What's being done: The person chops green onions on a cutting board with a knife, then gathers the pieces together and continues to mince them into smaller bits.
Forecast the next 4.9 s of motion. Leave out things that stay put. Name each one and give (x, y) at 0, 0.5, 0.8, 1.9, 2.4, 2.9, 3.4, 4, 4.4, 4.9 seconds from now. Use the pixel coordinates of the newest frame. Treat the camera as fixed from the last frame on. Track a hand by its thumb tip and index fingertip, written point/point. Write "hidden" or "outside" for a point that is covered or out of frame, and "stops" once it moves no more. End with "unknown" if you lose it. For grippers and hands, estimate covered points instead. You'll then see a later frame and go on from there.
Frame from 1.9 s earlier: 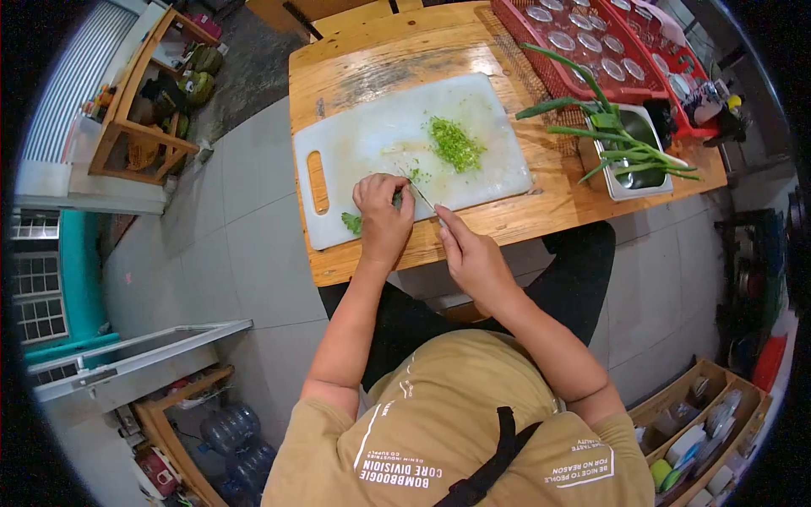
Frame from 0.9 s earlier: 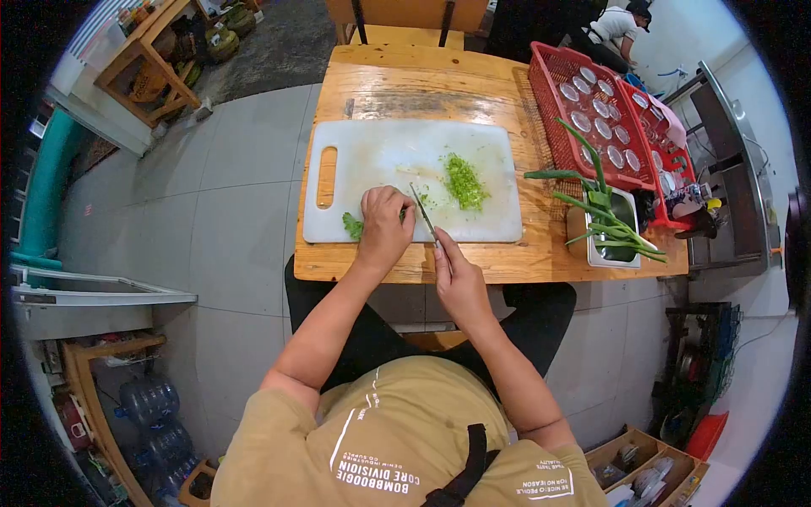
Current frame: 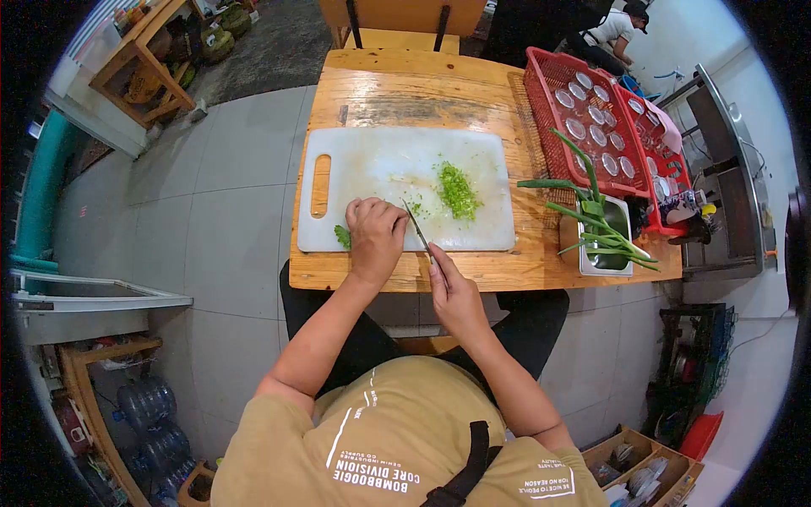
small kitchen knife: (426, 243) (422, 233) (425, 241) (421, 239) (419, 236) (414, 232) (425, 233) (431, 227) (434, 227) (446, 224)
right hand: (431, 264)/(430, 240) (427, 254)/(427, 230) (431, 263)/(430, 239) (425, 262)/(426, 236) (422, 259)/(423, 234) (419, 254)/(421, 229) (429, 257)/(429, 232) (435, 250)/(434, 225) (439, 249)/(437, 224) (448, 242)/(447, 219)

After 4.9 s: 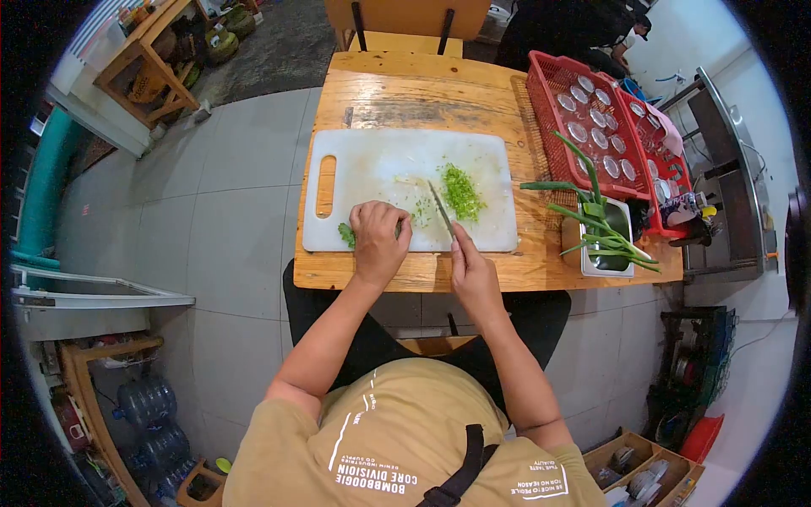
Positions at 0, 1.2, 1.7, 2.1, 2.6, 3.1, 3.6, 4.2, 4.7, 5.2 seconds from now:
small kitchen knife: (450, 224) (440, 231) (434, 232) (425, 232) (433, 232) (445, 226) (452, 225) (464, 226) (474, 231) (479, 232)
bunch of leafy greens: (371, 231) (351, 243) (352, 243) (351, 243) (358, 241) (361, 240) (366, 238) (379, 232) (398, 241) (398, 241)
left hand: (406, 217)/(403, 215) (398, 225)/(395, 224) (398, 224)/(395, 223) (398, 225)/(394, 222) (398, 225)/(395, 222) (398, 224)/(394, 221) (400, 224)/(398, 220) (411, 215)/(415, 207) (447, 225)/(467, 203) (440, 206)/(459, 183)
right hand: (452, 242)/(451, 220) (443, 247)/(443, 225) (436, 251)/(436, 229) (429, 253)/(429, 228) (437, 251)/(436, 227) (446, 245)/(446, 222) (453, 242)/(454, 223) (470, 232)/(465, 216) (486, 230)/(471, 215) (491, 235)/(477, 220)

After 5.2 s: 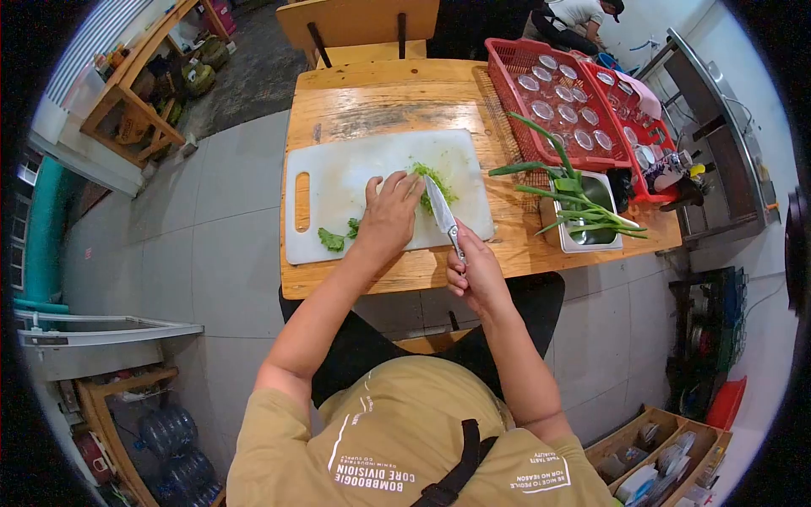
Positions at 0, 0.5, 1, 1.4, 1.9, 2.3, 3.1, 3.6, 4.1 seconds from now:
small kitchen knife: (449, 224) (443, 225) (437, 227) (441, 231) (447, 236) (427, 261) (388, 254) (409, 240) (408, 239)
bunch of leafy greens: (345, 234) (345, 234) (345, 234) (345, 234) (345, 234) (374, 227) (338, 213) (350, 219) (353, 216)
left hand: (409, 205)/(424, 180) (396, 202)/(414, 176) (416, 235)/(435, 217) (403, 202)/(417, 185) (384, 197)/(379, 192) (377, 226)/(371, 218) (348, 204)/(342, 206) (375, 215)/(370, 210) (377, 215)/(376, 205)
right hand: (460, 225)/(446, 213) (454, 235)/(446, 221) (440, 250)/(450, 226) (446, 253)/(456, 232) (453, 253)/(454, 242) (436, 270)/(435, 262) (402, 266)/(400, 263) (419, 257)/(415, 239) (418, 257)/(414, 239)

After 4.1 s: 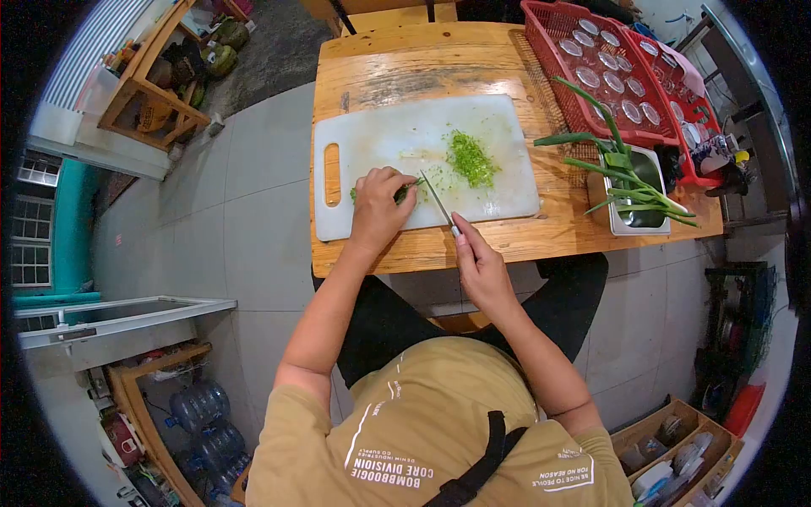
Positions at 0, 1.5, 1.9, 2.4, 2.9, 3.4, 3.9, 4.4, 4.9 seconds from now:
small kitchen knife: (447, 214) (439, 215) (437, 213) (435, 211) (435, 212) (434, 211) stops
right hand: (459, 234)/(454, 214) (447, 239)/(443, 212) (445, 237)/(440, 209) (443, 237)/(440, 210) (443, 235)/(439, 209) (442, 234)/(439, 207) stops

